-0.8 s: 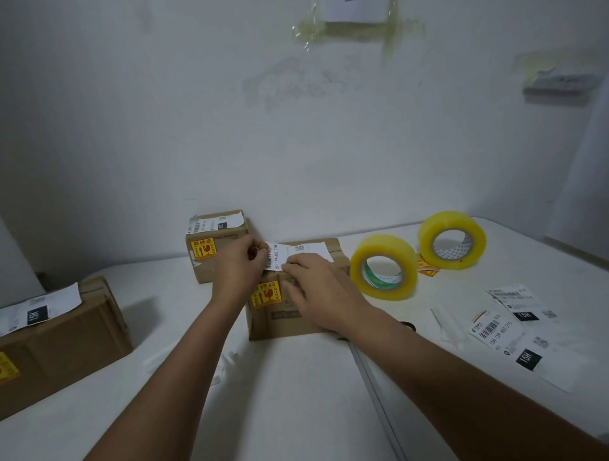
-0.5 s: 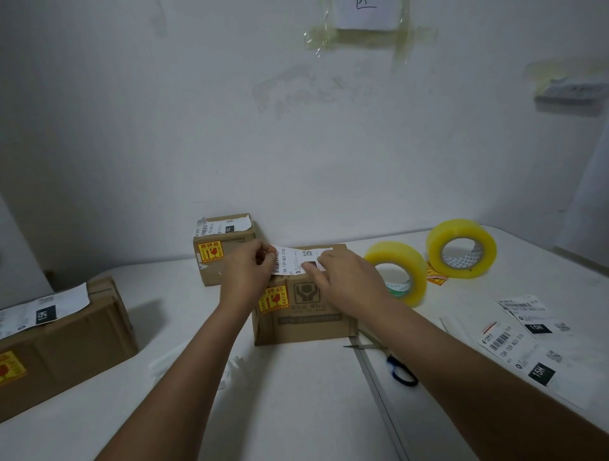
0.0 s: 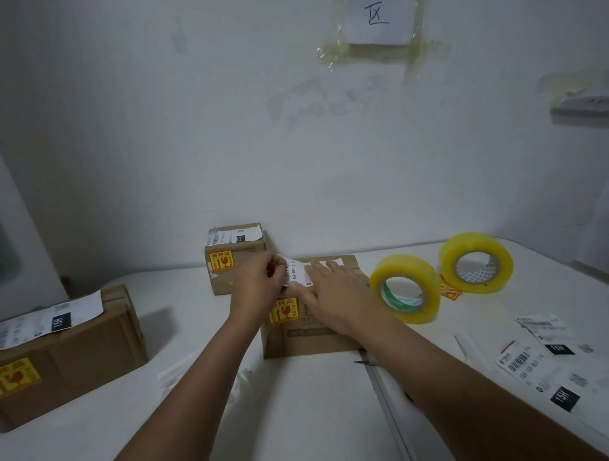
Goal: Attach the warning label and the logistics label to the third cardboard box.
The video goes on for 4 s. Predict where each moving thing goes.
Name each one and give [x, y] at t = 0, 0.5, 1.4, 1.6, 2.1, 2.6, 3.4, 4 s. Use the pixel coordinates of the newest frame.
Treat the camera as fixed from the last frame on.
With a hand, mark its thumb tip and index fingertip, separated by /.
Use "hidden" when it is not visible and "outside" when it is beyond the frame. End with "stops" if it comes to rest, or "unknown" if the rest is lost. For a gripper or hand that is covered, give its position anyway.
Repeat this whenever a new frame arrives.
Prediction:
cardboard box with printed handling symbol and yellow sticker: [312, 312] [314, 313] [315, 312] [314, 312] [309, 309] [308, 309] [309, 308] [324, 266]
white logistics label: [307, 271] [307, 273] [313, 273] [307, 274] [305, 267] [298, 271] [301, 270] [321, 237]
left hand: [280, 259]/[283, 262] [279, 260]/[285, 259] [294, 305]/[295, 286] [278, 300]/[277, 285] [273, 304]/[277, 287] [276, 298]/[277, 282] [273, 309]/[285, 284] [298, 254]/[303, 244]
right hand: [294, 283]/[308, 266] [309, 308]/[325, 255] [316, 313]/[326, 256] [314, 314]/[326, 255] [280, 318]/[274, 262] [311, 306]/[299, 260] [333, 294]/[319, 259] [344, 256]/[346, 233]

